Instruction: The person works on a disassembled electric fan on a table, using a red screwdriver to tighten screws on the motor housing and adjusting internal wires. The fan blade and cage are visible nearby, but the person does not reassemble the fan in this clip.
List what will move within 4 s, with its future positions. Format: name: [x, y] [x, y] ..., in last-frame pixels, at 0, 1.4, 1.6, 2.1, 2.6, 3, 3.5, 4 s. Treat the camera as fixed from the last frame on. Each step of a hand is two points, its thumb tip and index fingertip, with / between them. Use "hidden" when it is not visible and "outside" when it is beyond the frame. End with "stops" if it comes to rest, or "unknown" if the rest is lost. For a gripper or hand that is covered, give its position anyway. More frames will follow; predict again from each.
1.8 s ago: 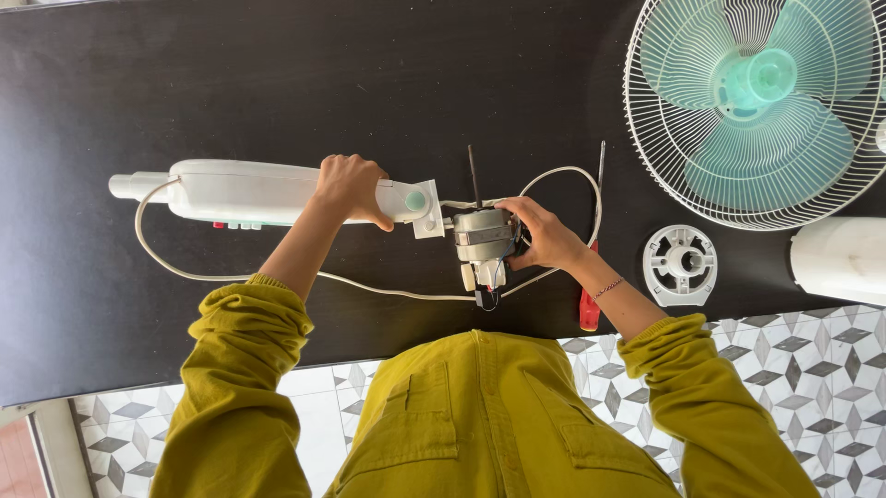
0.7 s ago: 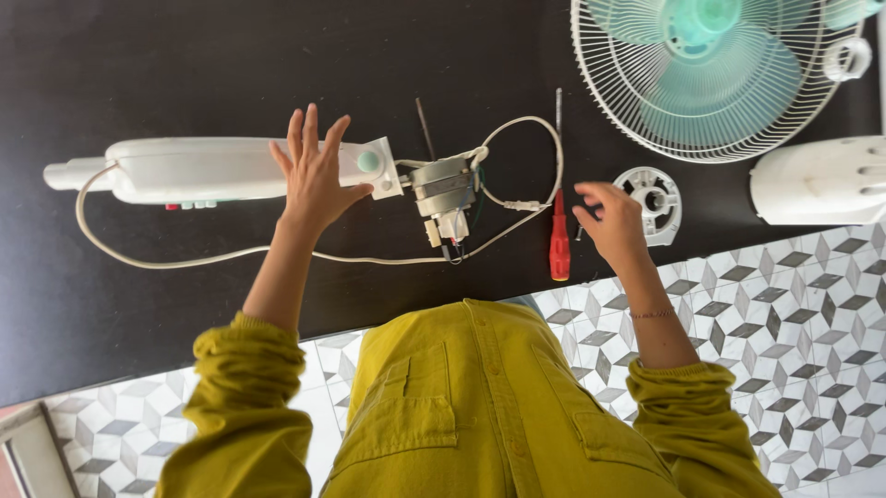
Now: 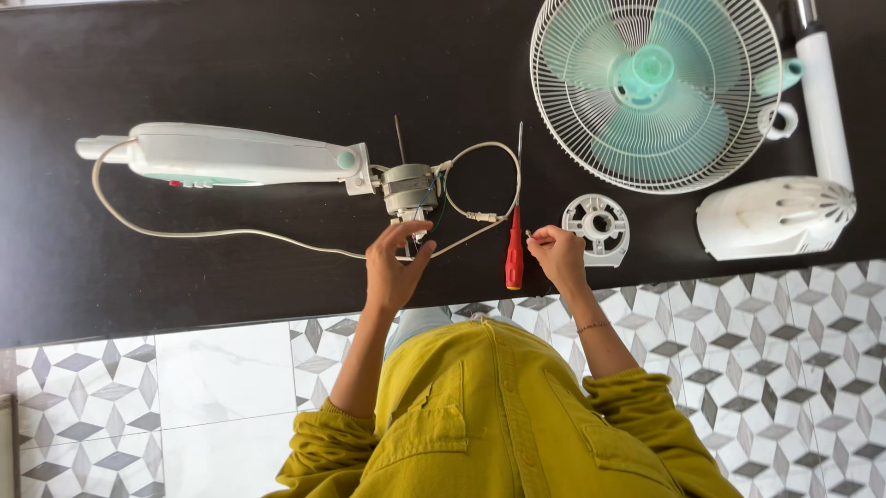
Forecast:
small metal bolt: [529, 235] [497, 245] [484, 243] [441, 257] [445, 254] [456, 248] [467, 243] [470, 243]
left hand: [432, 243]/[428, 224] [489, 250]/[484, 239] [479, 250]/[474, 236] [439, 251]/[435, 250] [446, 247]/[440, 249] [454, 249]/[450, 242] [462, 243]/[462, 240] [464, 249]/[469, 236]
right hand: [528, 238]/[533, 236] [532, 227]/[515, 229] [500, 244]/[495, 225] [458, 256]/[458, 247] [461, 254]/[459, 245] [468, 249]/[467, 242] [479, 245]/[480, 238] [481, 243]/[483, 237]

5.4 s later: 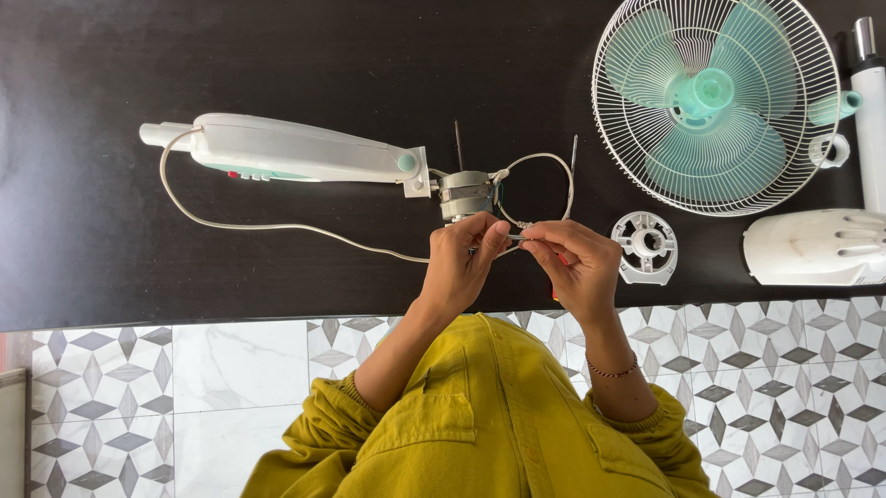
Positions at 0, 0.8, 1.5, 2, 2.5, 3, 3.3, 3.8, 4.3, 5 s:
small metal bolt: [515, 237] [515, 240] [528, 234] [526, 219] [541, 218] [557, 216] [572, 210] [586, 196] [493, 233] [487, 212]
left hand: [508, 224]/[504, 238] [504, 225]/[507, 245] [494, 221]/[506, 209] [519, 170]/[537, 169] [526, 164]/[550, 168] [538, 175]/[559, 176] [559, 164]/[575, 163] [511, 188]/[523, 174] [402, 203]/[411, 203] [456, 180]/[462, 188]
right hand: [527, 239]/[530, 231] [527, 241]/[528, 234] [541, 232]/[538, 219] [534, 228]/[522, 210] [541, 236]/[536, 216] [574, 220]/[567, 201] [580, 216]/[584, 195] [598, 203]/[606, 185] [494, 248]/[501, 242] [482, 220]/[486, 217]

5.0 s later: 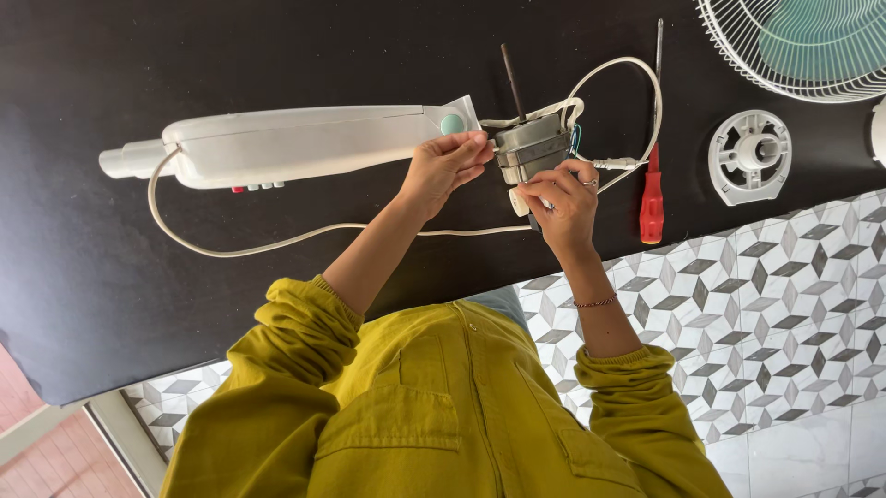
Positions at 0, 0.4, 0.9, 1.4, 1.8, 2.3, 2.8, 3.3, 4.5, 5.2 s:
small metal bolt: [523, 178] [517, 167] [515, 161] [512, 153] [514, 148] [512, 149] [509, 146] [506, 137] hidden hidden
left hand: [477, 137]/[486, 141] [492, 121]/[498, 128] [489, 120]/[494, 125] [490, 121]/[495, 126] [487, 112]/[495, 122] [488, 112]/[495, 119] [489, 109]/[495, 118] [489, 121]/[494, 132] [505, 91]/[521, 94] [474, 135]/[490, 135]
right hand: [517, 189]/[522, 187] [512, 181]/[521, 183] [512, 175]/[515, 174] [512, 170]/[519, 163] [512, 164]/[520, 157] [512, 162]/[519, 160] [511, 161]/[518, 154] [506, 152]/[519, 146] [509, 148]/[512, 134] [521, 114]/[523, 110]

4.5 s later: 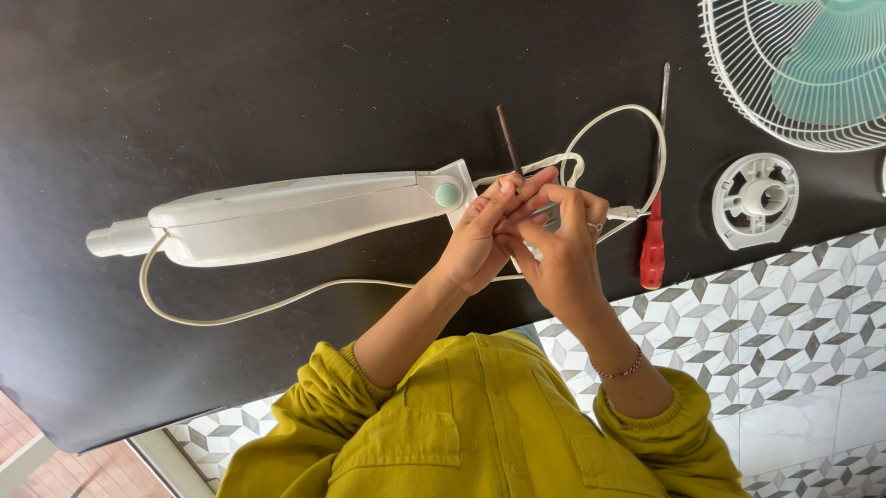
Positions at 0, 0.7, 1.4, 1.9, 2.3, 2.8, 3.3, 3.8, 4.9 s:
small metal nut: [516, 191] hidden hidden hidden hidden hidden hidden hidden [489, 213]
left hand: [504, 182]/[522, 186] [474, 216]/[490, 220] [506, 214]/[501, 210] [507, 214]/[504, 209] [510, 211]/[509, 203] [507, 213]/[506, 208] [505, 217]/[501, 213] [506, 212]/[501, 210] [469, 188]/[511, 174]
right hand: [510, 237]/[513, 226] [522, 205]/[524, 197] [533, 222]/[545, 202] [513, 235]/[529, 215] [514, 236]/[527, 213] [515, 234]/[528, 214] [514, 236]/[526, 214] [516, 233]/[526, 214] [520, 229]/[528, 217]

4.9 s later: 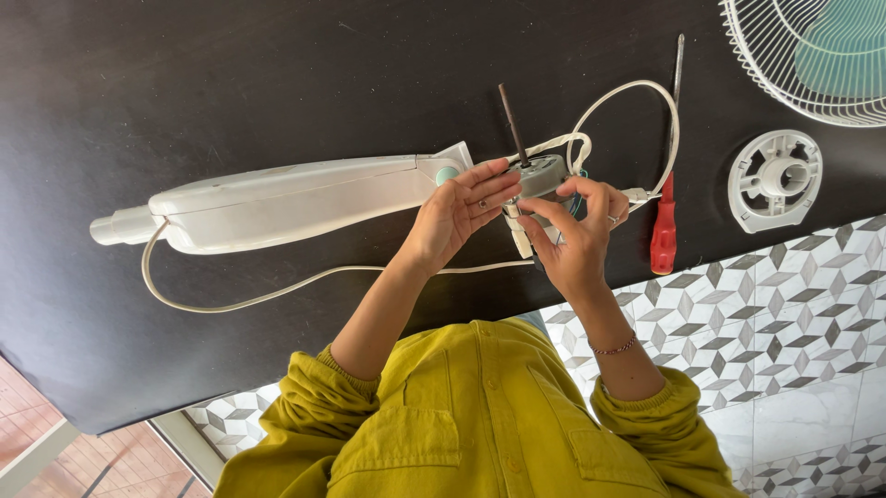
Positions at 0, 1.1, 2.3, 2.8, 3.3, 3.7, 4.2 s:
small metal nut: [482, 203] [501, 202] hidden hidden hidden hidden hidden
left hand: [460, 178]/[505, 161] [500, 208]/[505, 183] [507, 189]/[501, 172] [502, 192]/[507, 176] [506, 189]/[511, 175] [501, 189]/[507, 176] [500, 211]/[509, 177]
right hand: [513, 220]/[522, 207] [504, 226]/[512, 207] [513, 219]/[523, 214] [515, 217]/[523, 212] [515, 214]/[524, 209] [632, 207]/[657, 187] [641, 218]/[672, 191]

